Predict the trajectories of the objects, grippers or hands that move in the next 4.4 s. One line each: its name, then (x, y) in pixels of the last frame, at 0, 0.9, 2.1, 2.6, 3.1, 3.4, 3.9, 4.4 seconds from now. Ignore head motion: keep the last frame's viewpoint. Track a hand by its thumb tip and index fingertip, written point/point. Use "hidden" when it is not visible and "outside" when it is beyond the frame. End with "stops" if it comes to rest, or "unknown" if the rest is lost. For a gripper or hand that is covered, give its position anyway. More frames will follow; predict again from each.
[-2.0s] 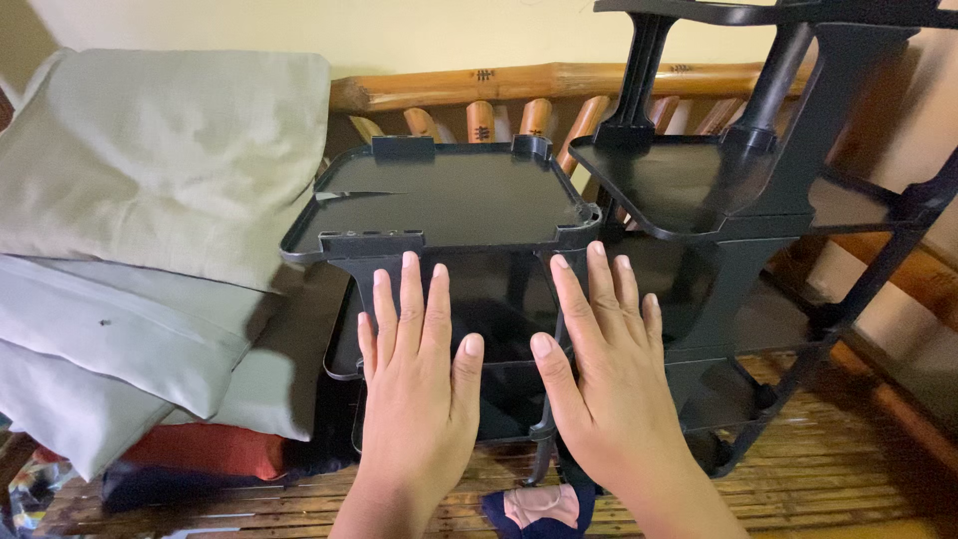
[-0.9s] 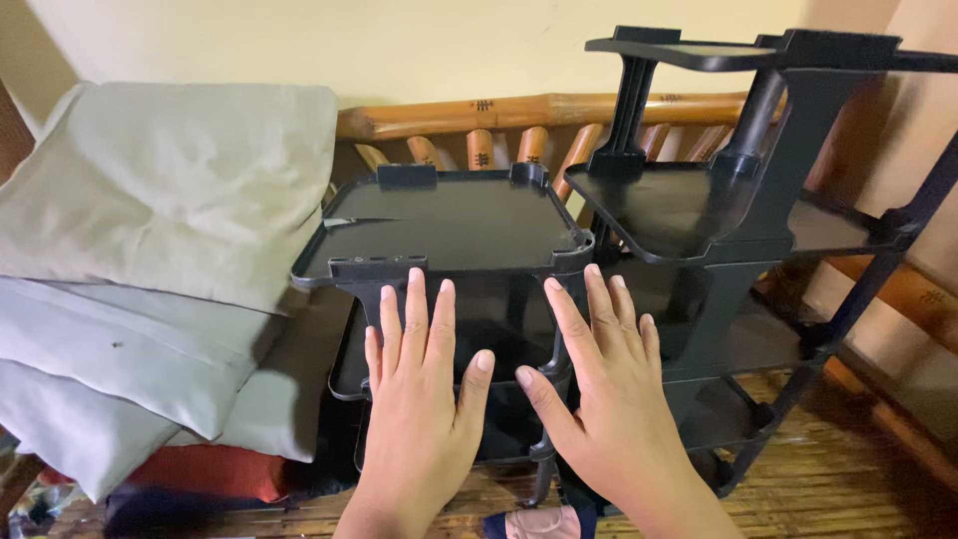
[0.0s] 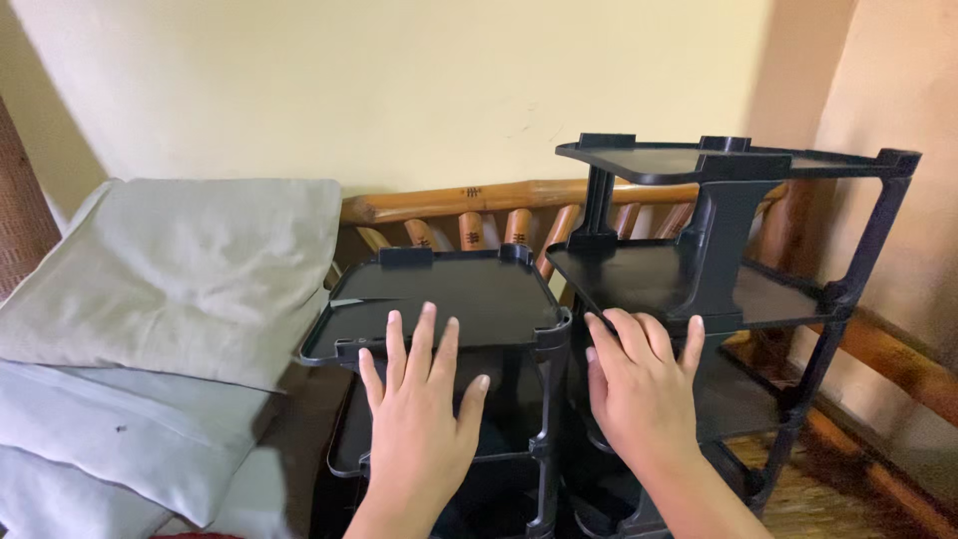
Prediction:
short black plastic tiered rack: (467, 412) (467, 412) (496, 402) (474, 376) (460, 399) (454, 414) (477, 439) (483, 442)
cracked black plastic shelf tray: (442, 299) (442, 299) (503, 288) (564, 338) (578, 406) (596, 468) (586, 502) (593, 499)
left hand: (482, 382)/(447, 325) (519, 351)/(516, 336) (481, 418)/(468, 393) (499, 448)/(495, 406) (479, 537)/(487, 510) outside outside/(492, 537) (474, 527)/(495, 516)
right hand: (593, 355)/(593, 316) (704, 319)/(675, 289) (584, 351)/(576, 319) (623, 448)/(636, 425) outside outside outside outside

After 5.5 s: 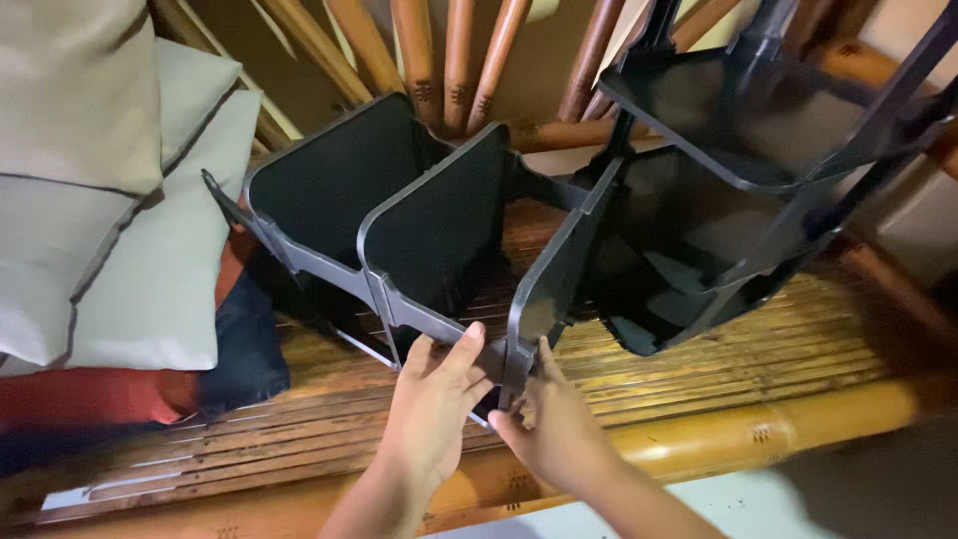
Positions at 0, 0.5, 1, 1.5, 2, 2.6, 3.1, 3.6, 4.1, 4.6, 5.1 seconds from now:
short black plastic tiered rack: (427, 240) (418, 243) (414, 240) (407, 245) (404, 247) (406, 254) (401, 267) (416, 262) (399, 263) (390, 250) (381, 259)
cracked black plastic shelf tray: (557, 277) (551, 278) (541, 277) (535, 286) (540, 294) (541, 318) (542, 329) (586, 315) (579, 303) (574, 295) (518, 293)
left hand: (472, 329)/(469, 339) (471, 324)/(468, 328) (460, 320)/(461, 345) (465, 317)/(457, 317) (460, 317)/(451, 321) (441, 359)/(433, 357) (448, 373)/(440, 361) (476, 396)/(467, 387) (497, 401)/(489, 383) (485, 425)/(488, 400) (464, 387)/(460, 410)
right hand: (498, 424)/(510, 403) (482, 318)/(520, 344) (480, 326)/(499, 337) (461, 353)/(477, 316) (509, 337)/(530, 342) (570, 304)/(604, 218) (593, 254)/(581, 246) (586, 300)/(584, 250) (571, 372)/(541, 307) (560, 424)/(518, 332) (518, 445)/(473, 380)

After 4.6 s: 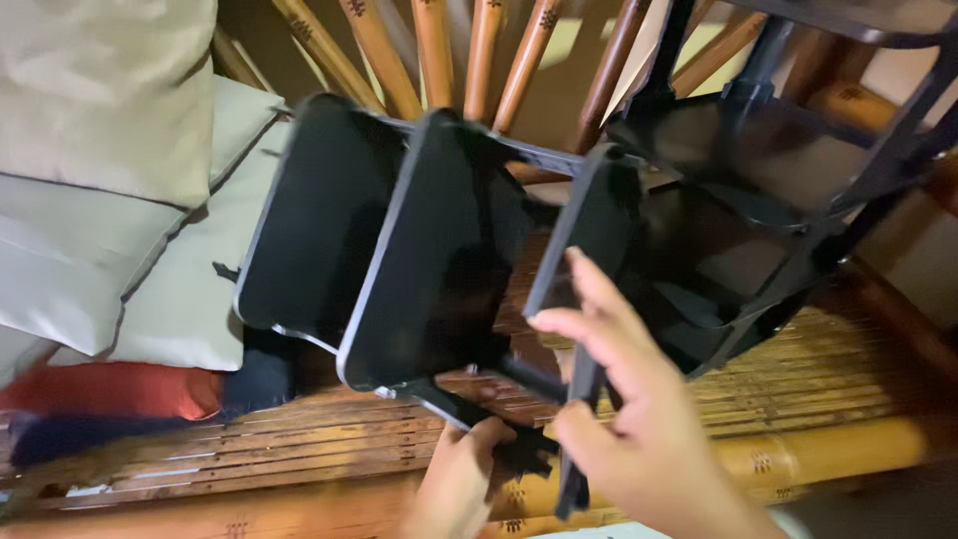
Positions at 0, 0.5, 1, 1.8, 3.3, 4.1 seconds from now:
short black plastic tiered rack: (427, 262) (414, 272) (423, 269) (415, 280) (409, 269) (400, 280)
cracked black plastic shelf tray: (591, 299) (539, 303) (580, 311) (566, 323) (565, 334) (576, 353)
left hand: (506, 428)/(508, 405) (484, 394)/(480, 418) (580, 469)/(559, 358) (500, 296)/(499, 272) (496, 351)/(504, 348) (507, 385)/(526, 371)
right hand: (578, 413)/(543, 329) (538, 442)/(498, 379) (565, 301)/(585, 305) (509, 347)/(556, 345) (548, 312)/(560, 340) (573, 321)/(589, 358)

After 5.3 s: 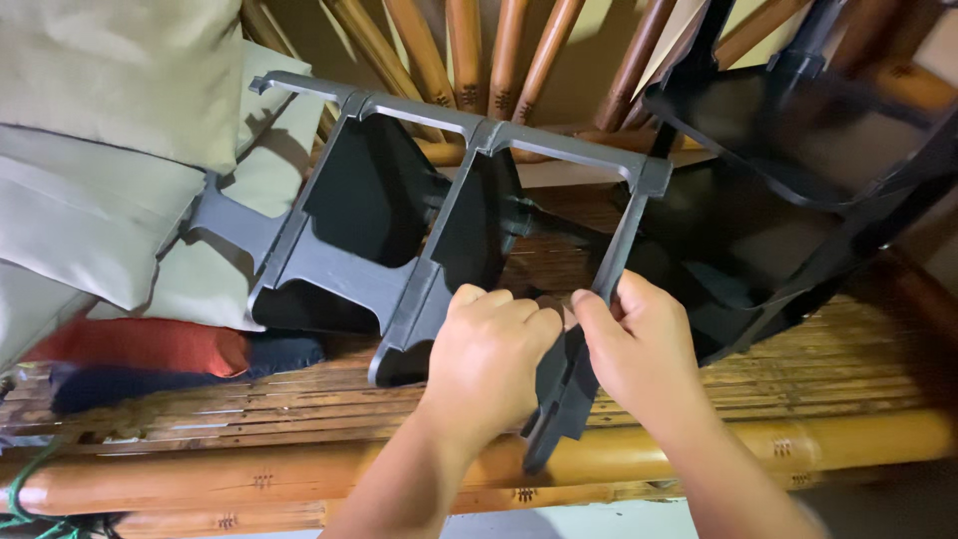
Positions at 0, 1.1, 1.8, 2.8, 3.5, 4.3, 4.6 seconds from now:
cracked black plastic shelf tray: (596, 314) (605, 309) (601, 317) (602, 319) (614, 296) (620, 299) (631, 300)
left hand: (532, 355)/(545, 343) (519, 352)/(521, 348) (547, 337)/(560, 302) (458, 222)/(498, 235) (508, 249)/(536, 286) (504, 242)/(520, 314) (483, 238)/(512, 312)
right hand: (581, 294)/(593, 315) (588, 304)/(594, 314) (561, 390)/(563, 361) (554, 397)/(578, 406) (604, 278)/(596, 280) (609, 313)/(594, 314) (644, 300)/(627, 303)

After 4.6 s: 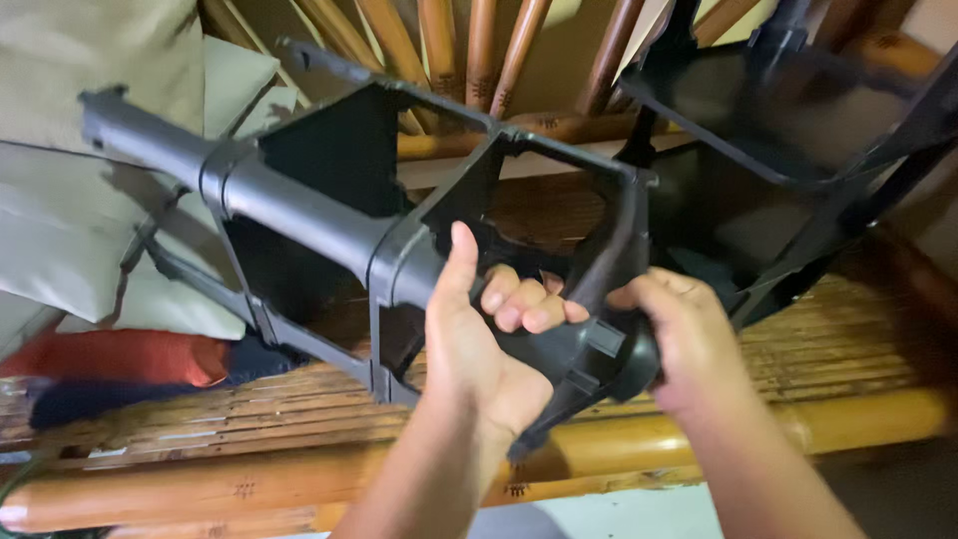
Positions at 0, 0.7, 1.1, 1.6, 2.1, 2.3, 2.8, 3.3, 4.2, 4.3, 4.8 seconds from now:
short black plastic tiered rack: (392, 247) (403, 185) (441, 214) (421, 256) (424, 249) (413, 250) (416, 254) (420, 253) (405, 242) (398, 239) (406, 245)
cracked black plastic shelf tray: (611, 292) (674, 225) (628, 274) (562, 301) (553, 302) (550, 300) (548, 308) (553, 303) (583, 293) (578, 306) (589, 312)
left hand: (448, 235)/(481, 311) (551, 289)/(552, 355) (501, 351)/(502, 378) (473, 375)/(468, 374) (422, 279)/(395, 242) (519, 286)/(511, 257) (525, 281)/(501, 314) (519, 286)/(496, 323) (490, 274)/(466, 311) (479, 276)/(455, 311) (492, 279)/(464, 317)
right hand: (624, 290)/(607, 294) (663, 306)/(655, 307) (581, 363)/(575, 375) (515, 418)/(537, 416) (572, 326)/(593, 284) (517, 291)/(524, 253) (501, 374)/(521, 299) (511, 378)/(524, 313) (533, 380)/(559, 306) (550, 378)/(590, 311) (624, 312)/(640, 321)

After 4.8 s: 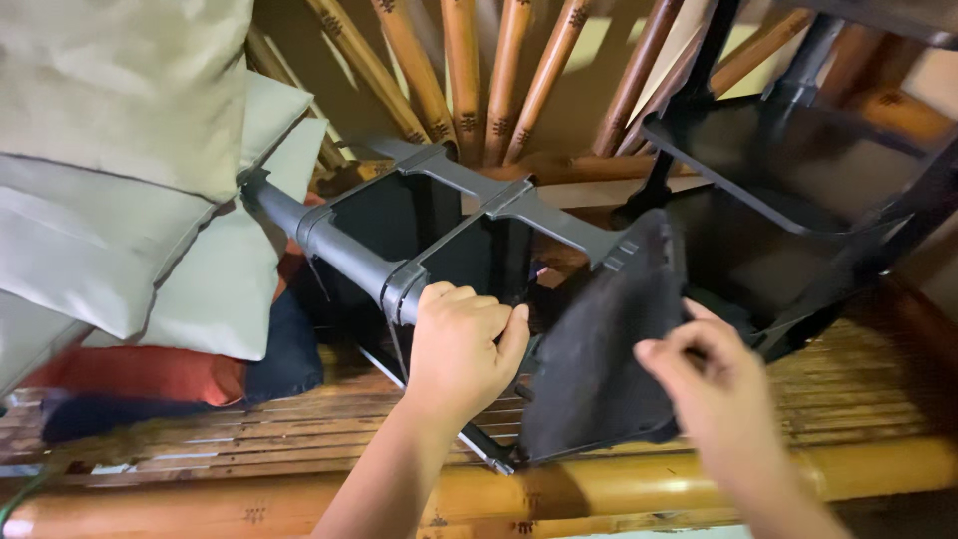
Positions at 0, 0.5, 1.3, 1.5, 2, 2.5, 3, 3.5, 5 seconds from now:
short black plastic tiered rack: (427, 269) (429, 248) (429, 248) (429, 248) (429, 248) (429, 248) (429, 248) (429, 248) (426, 258)
cracked black plastic shelf tray: (614, 347) (641, 346) (861, 406) (943, 452) outside outside outside outside hidden
left hand: (525, 311)/(496, 347) (587, 335)/(577, 310) (694, 452)/(648, 380) (801, 482)/(748, 370) outside outside outside outside (390, 331)/(378, 309)
right hand: (649, 349)/(664, 359) (698, 348)/(690, 316) (946, 481)/(925, 437) outside outside outside outside outside (419, 361)/(444, 307)

